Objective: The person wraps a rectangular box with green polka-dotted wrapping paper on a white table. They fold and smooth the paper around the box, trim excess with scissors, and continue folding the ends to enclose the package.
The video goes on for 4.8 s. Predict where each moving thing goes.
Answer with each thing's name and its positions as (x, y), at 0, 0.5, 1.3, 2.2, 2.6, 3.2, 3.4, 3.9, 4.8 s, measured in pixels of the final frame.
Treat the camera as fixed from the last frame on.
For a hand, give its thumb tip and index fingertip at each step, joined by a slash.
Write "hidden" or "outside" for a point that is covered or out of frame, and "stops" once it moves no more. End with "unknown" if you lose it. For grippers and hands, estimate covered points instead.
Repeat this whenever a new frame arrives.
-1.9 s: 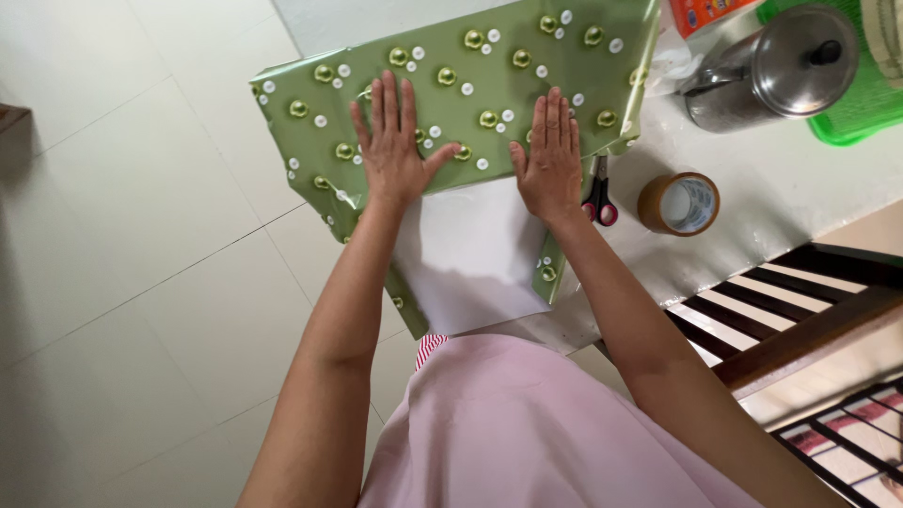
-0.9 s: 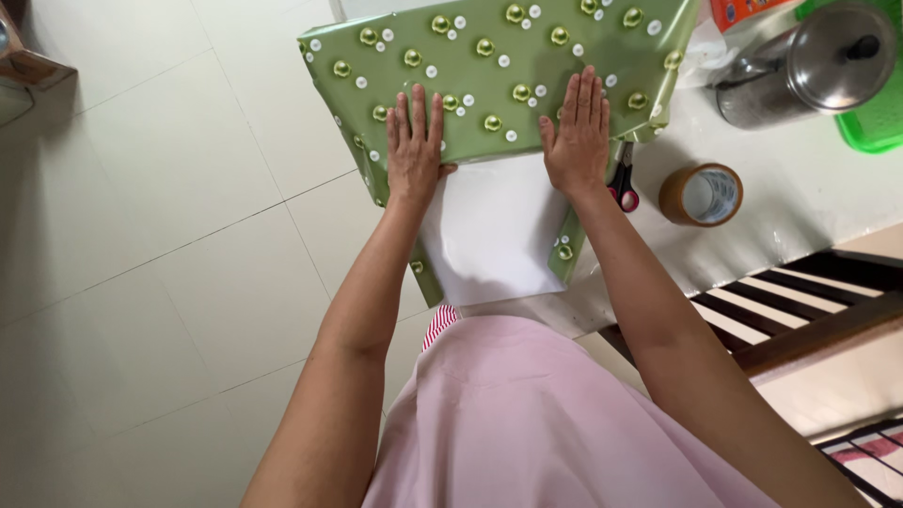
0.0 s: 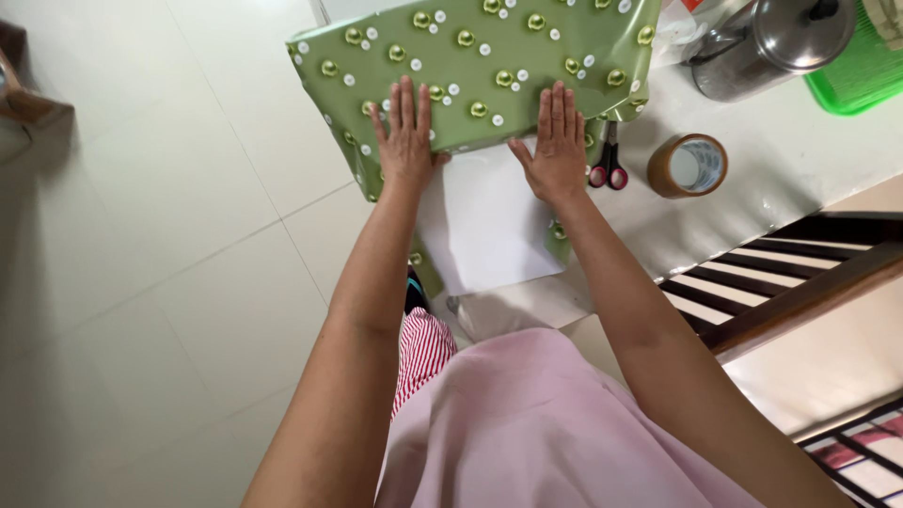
box in green dotted wrapping paper: (473, 78) (468, 58) (436, 70) (434, 36) (457, 42) (460, 38) (457, 33) (452, 35) (463, 25)
left hand: (446, 165)/(421, 86) (448, 133)/(422, 59) (451, 142)/(427, 78) (473, 139)/(464, 74) (467, 141)/(480, 73) (490, 128)/(488, 40) (488, 123)/(485, 31) stops
right hand: (510, 143)/(549, 91) (505, 84)/(562, 53) (499, 69)/(556, 31) (482, 50)/outside (500, 57)/(562, 30) (551, 67)/(570, 18) (559, 46)/(585, 2) outside outside

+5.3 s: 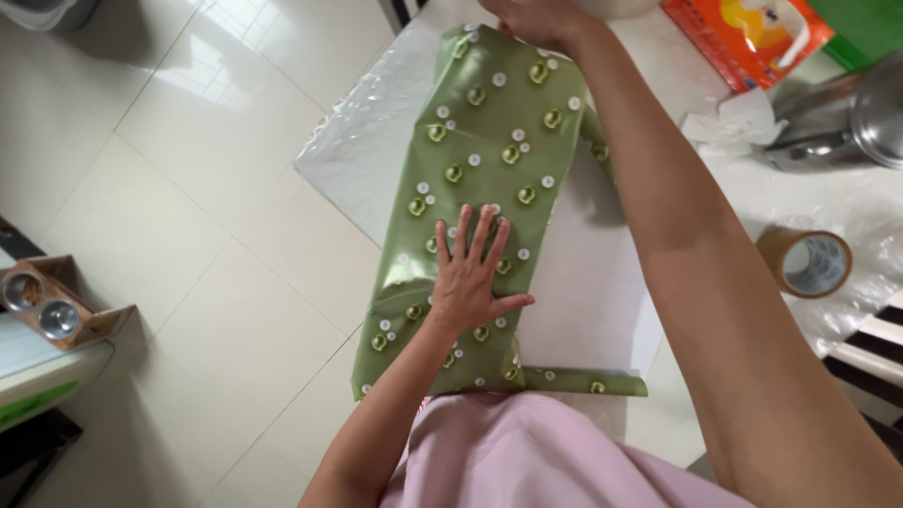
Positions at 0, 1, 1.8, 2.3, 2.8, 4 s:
box in green dotted wrapping paper: (473, 214) (475, 219) (481, 218) (472, 218) (497, 227) (469, 223)
left hand: (533, 302)/(502, 218) (525, 262)/(499, 193) (528, 267)/(482, 180) (523, 270)/(479, 182) (517, 242)/(482, 181) (450, 236)/(395, 222)
right hand: (486, 9)/(497, 40) (452, 33)/(440, 33) (454, 20)/(441, 14) (558, 40)/(574, 14) (531, 266)/(567, 244) (521, 232)/(547, 206)

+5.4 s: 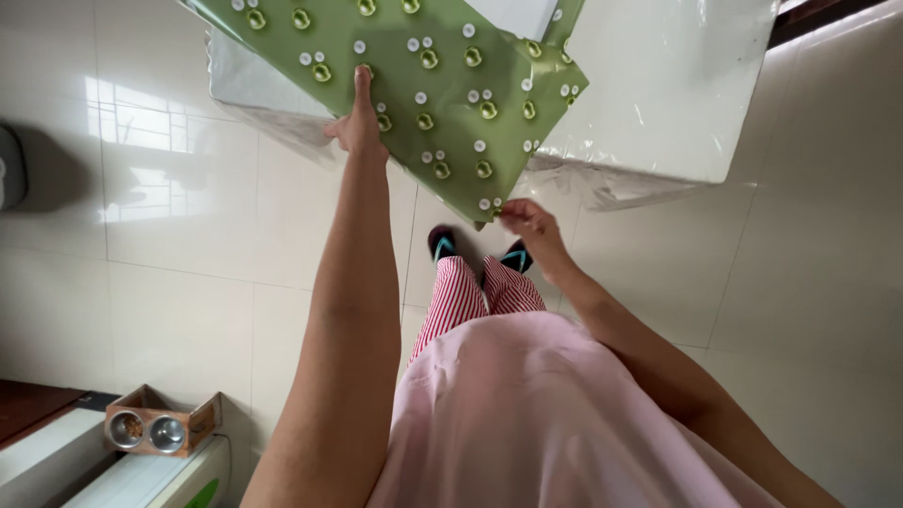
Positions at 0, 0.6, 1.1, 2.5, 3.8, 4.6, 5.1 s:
box in green dotted wrapping paper: (409, 85) (370, 63) (371, 61) (366, 62) (370, 69) (421, 66) (436, 66)
left hand: (365, 71)/(336, 124) (349, 74)/(326, 134) (350, 73)/(327, 133) (351, 77)/(322, 127) (393, 70)/(351, 63) (429, 86)/(344, 121) (424, 94)/(383, 119)
right hand: (506, 218)/(502, 210) (497, 222)/(492, 209) (528, 140)/(544, 115) (574, 46)/(570, 10) (594, 48)/(595, 36) (499, 46)/(498, 32) (501, 37)/(496, 24)

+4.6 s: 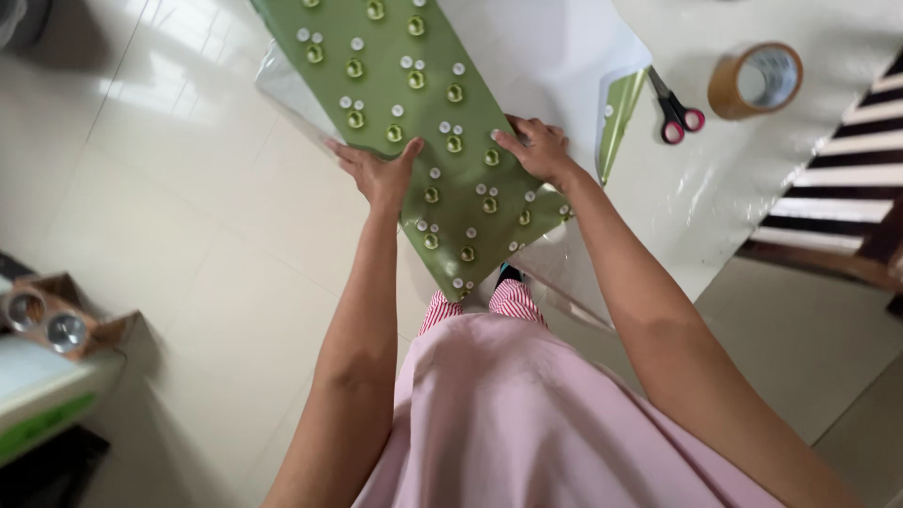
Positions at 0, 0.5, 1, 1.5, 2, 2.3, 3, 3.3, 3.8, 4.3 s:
box in green dotted wrapping paper: (423, 120) (435, 127) (421, 103) (433, 108) (428, 102) (430, 107) (436, 112) stops
left hand: (422, 140)/(331, 132) (413, 146)/(371, 144) (418, 141)/(381, 171) (420, 148)/(394, 167) (432, 151)/(392, 114) (517, 147)/(501, 92) (538, 155)/(520, 95) stops
right hand: (496, 138)/(504, 122) (499, 133)/(503, 117) (501, 101)/(500, 92) (509, 82)/(512, 85) (512, 86)/(513, 88) (515, 94)/(517, 96) (567, 147)/(572, 152) (594, 159)/(589, 168) (563, 136)/(565, 125) (557, 149)/(560, 161)

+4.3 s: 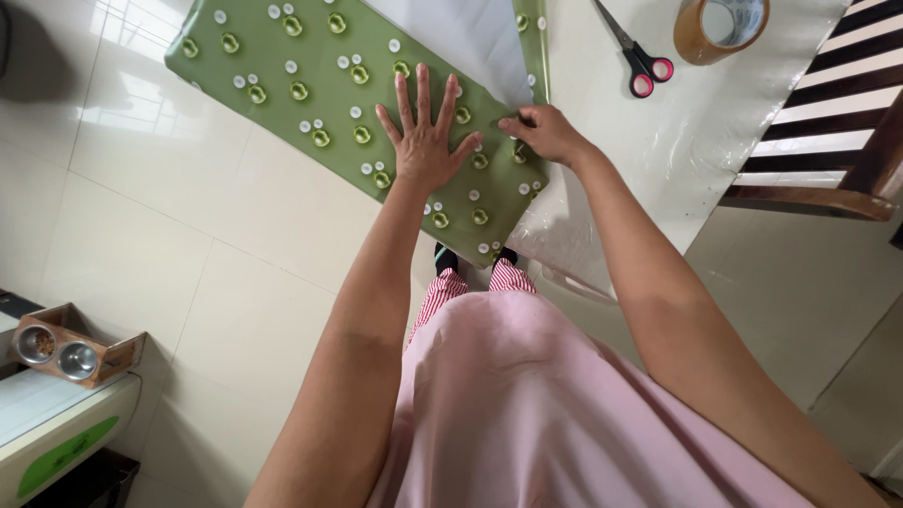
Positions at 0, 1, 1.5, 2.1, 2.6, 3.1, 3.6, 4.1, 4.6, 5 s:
box in green dotted wrapping paper: (367, 110) (368, 99) (373, 101) (384, 120) (397, 114) (398, 108) (396, 114) (392, 123) (412, 138) (412, 138)
left hand: (482, 139)/(453, 77) (482, 107)/(477, 75) (482, 108)/(476, 78) (485, 124)/(474, 90) (436, 240)/(466, 148) (433, 224)/(462, 146) (431, 220)/(459, 144) (445, 239)/(459, 172) (356, 170)/(345, 184) (359, 168)/(353, 177)
right hand: (502, 125)/(509, 136) (565, 154)/(557, 143) (574, 148)/(563, 135) (503, 281)/(520, 251) (501, 265)/(508, 256) (500, 259)/(512, 260) (529, 234)/(560, 215) (421, 96)/(436, 54) (418, 112)/(448, 72) (413, 120)/(444, 72)

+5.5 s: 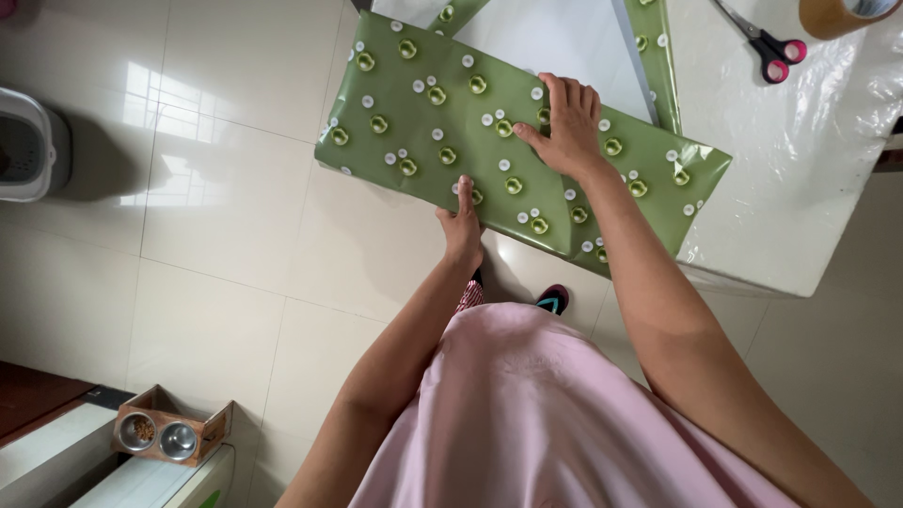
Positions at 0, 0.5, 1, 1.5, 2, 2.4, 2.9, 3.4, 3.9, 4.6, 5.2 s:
box in green dotted wrapping paper: (516, 147) (537, 146) (536, 145) (531, 152) (537, 155) (559, 159) (568, 162) (558, 164) (559, 154) (549, 147) (544, 140)
left hand: (465, 181)/(453, 188) (515, 191)/(528, 221) (465, 80)/(454, 78) (464, 43)/outside (446, 55)/(426, 15) (435, 61)/(418, 27) (405, 44)/(403, 36) (389, 27)/(383, 27) (365, 5)/outside (551, 62)/(521, 30) (544, 57)/(514, 24)
right hand: (517, 130)/(544, 77) (518, 102)/(553, 66) (522, 91)/(552, 77) (524, 85)/(550, 81) (526, 82)/(552, 76) (547, 90)/(572, 83) (559, 97)/(584, 88) (555, 88)/(580, 95) (544, 74)/(573, 92) stops

